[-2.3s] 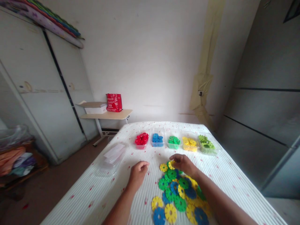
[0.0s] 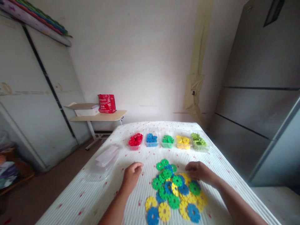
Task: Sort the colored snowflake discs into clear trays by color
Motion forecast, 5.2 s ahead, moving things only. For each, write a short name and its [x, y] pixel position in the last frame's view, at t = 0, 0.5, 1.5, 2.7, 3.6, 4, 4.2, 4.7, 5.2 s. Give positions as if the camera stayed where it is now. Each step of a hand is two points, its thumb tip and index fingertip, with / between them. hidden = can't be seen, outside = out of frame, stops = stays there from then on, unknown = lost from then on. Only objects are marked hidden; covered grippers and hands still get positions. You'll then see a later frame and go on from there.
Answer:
green snowflake disc: [165, 163] [165, 163] [164, 165] [165, 136] hidden hidden hidden hidden hidden
green snowflake disc: [160, 166] [160, 166] [160, 167] [167, 138] hidden hidden hidden hidden hidden
left hand: [141, 167]/[144, 167] [146, 169]/[150, 166] [161, 164]/[161, 157] [166, 137]/[164, 133] [138, 167]/[140, 166] stops
right hand: [191, 174]/[187, 173] [188, 170]/[185, 173] [188, 169]/[185, 171] [188, 169]/[185, 171] [175, 172]/[167, 163] [176, 170]/[165, 164] [176, 176]/[163, 169] [175, 176]/[167, 168] [173, 171]/[168, 167]

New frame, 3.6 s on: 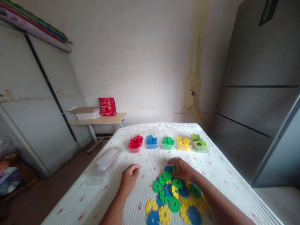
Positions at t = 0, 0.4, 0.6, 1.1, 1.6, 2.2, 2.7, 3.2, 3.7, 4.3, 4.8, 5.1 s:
green snowflake disc: [174, 169] [174, 169] [174, 169] [174, 169] [174, 169] [174, 169] [174, 169] [174, 169] [173, 171] [175, 169] [178, 181] [177, 183]
right hand: [176, 174]/[167, 165] [176, 171]/[165, 166] [177, 178]/[164, 171] [175, 178]/[167, 170] [173, 173]/[168, 169] [170, 165]/[168, 160] [157, 140]/[157, 136] [181, 163]/[179, 163] [174, 171]/[173, 169] [177, 171]/[176, 168] [185, 189]/[173, 182] [184, 188]/[180, 183]

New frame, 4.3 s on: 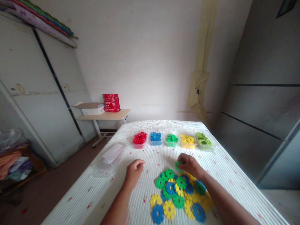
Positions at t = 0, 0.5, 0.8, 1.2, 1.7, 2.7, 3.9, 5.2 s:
green snowflake disc: [179, 166] [182, 178] [181, 180] [175, 140] hidden hidden hidden hidden
green snowflake disc: [181, 182] [181, 182] [180, 181] [175, 140] hidden hidden hidden hidden
right hand: [181, 168]/[180, 165] [189, 186]/[177, 178] [188, 185]/[184, 180] [176, 146]/[175, 145] [189, 162]/[191, 162] [192, 180]/[187, 175] [218, 203]/[215, 197] [189, 169]/[187, 153]

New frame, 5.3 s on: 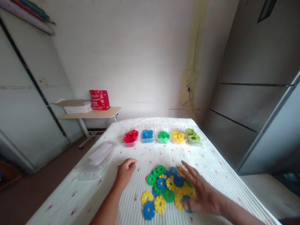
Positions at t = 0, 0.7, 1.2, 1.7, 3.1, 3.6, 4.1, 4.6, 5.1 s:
pile of mixed snowflake discs: [169, 187] [152, 166] [154, 163] [152, 165] stops
green snowflake disc: hidden hidden [162, 151] [162, 151] [150, 148] [148, 151] [148, 150] [163, 128] hidden
left hand: [134, 164]/[137, 163] [134, 163]/[136, 162] [129, 160]/[131, 159] [131, 161]/[133, 160] [131, 158]/[133, 158] stops
right hand: [186, 204]/[179, 167] [148, 167]/[153, 150] [140, 200]/[133, 189] [169, 149]/[165, 146] [152, 151]/[149, 145] [147, 151]/[148, 148] [152, 151]/[148, 149] [163, 129]/[163, 127] [171, 149]/[167, 148]

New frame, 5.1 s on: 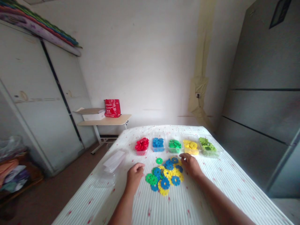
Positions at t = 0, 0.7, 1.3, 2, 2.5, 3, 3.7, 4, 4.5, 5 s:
yellow snowflake disc: [180, 162] [180, 162] [176, 160] [180, 162] [180, 161] [195, 146] hidden hidden hidden hidden
blue snowflake disc: [175, 160] [184, 164] hidden hidden hidden [187, 164] [187, 164] [186, 163] [182, 166] [182, 168]
right hand: [184, 160]/[179, 157] [185, 161]/[185, 165] [175, 162]/[177, 159] [183, 162]/[183, 162] [181, 163]/[178, 163] [195, 149]/[193, 141] [192, 152]/[189, 153] [189, 164]/[185, 162] [187, 169]/[179, 165] [186, 172]/[184, 168]

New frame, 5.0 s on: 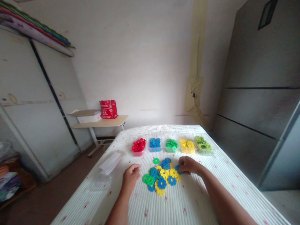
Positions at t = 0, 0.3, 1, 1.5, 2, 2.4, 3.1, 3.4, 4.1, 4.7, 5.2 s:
blue snowflake disc: [179, 167] [178, 167] [178, 164] [170, 157] hidden hidden hidden hidden hidden hidden hidden
blue snowflake disc: [178, 169] [178, 169] [178, 165] [170, 158] hidden hidden hidden hidden hidden hidden hidden
left hand: [141, 168]/[141, 168] [141, 168]/[141, 168] [141, 168]/[141, 168] [141, 168]/[141, 168] [140, 169]/[141, 168] [141, 168]/[142, 168] [141, 168]/[142, 169] [141, 169]/[142, 169] [141, 169]/[141, 169] [141, 169]/[142, 169] [143, 174]/[145, 170]
right hand: [182, 171]/[180, 168] [181, 170]/[181, 167] [181, 166]/[181, 163] [172, 158]/[169, 155] [172, 159]/[170, 158] [174, 161]/[171, 161] [165, 164]/[166, 163] [167, 163]/[169, 162] [173, 169]/[167, 165] [167, 159]/[167, 156] [171, 156]/[170, 158]

